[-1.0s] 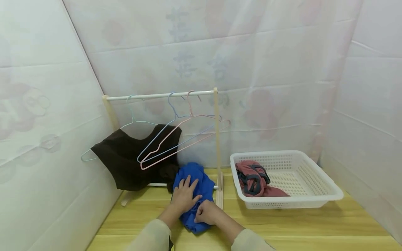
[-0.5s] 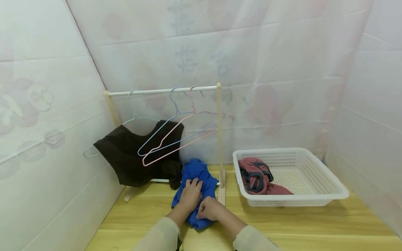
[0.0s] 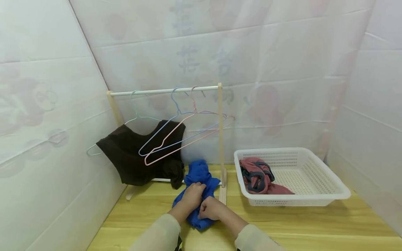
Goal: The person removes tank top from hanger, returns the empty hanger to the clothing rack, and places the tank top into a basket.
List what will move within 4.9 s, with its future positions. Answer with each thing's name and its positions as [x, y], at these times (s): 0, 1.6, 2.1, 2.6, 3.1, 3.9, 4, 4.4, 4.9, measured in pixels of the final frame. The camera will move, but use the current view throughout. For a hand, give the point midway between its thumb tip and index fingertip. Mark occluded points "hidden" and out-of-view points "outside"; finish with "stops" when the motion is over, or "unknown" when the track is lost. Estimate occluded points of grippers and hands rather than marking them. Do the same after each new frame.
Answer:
blue garment: [198, 194] [193, 203] [190, 206] [203, 191] [220, 181] [270, 158] [280, 152] [274, 171] [275, 171]
left hand: [206, 193] [206, 197] [201, 194] [209, 182] [221, 172] [268, 171] [276, 184] [271, 204] [268, 202]
right hand: [203, 222] [196, 205] [200, 201] [210, 180] [223, 167] [269, 164] [279, 157] [275, 167] [274, 180]

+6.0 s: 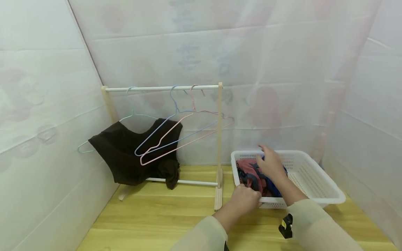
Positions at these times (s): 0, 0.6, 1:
left hand: [262, 206] [241, 194] unknown
right hand: [260, 150] [222, 132] unknown

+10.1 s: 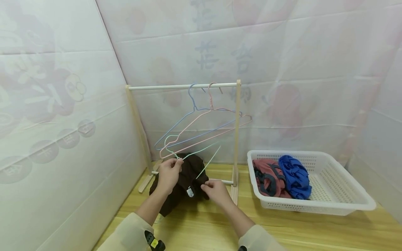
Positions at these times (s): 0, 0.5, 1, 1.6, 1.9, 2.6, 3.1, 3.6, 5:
dark brown tank top: [183, 183] [188, 181] [189, 181] [191, 185] [191, 188] [190, 191] [189, 191] [188, 191] hidden
mint green hanger: [188, 163] [195, 159] [196, 159] [196, 160] [192, 162] [184, 169] [156, 168] [137, 141] hidden
left hand: [184, 163] [191, 160] [194, 159] [193, 157] [190, 153] [180, 164] [147, 163] [140, 136] unknown
right hand: [205, 188] [191, 185] [187, 190] [181, 206] [181, 223] [196, 227] stops

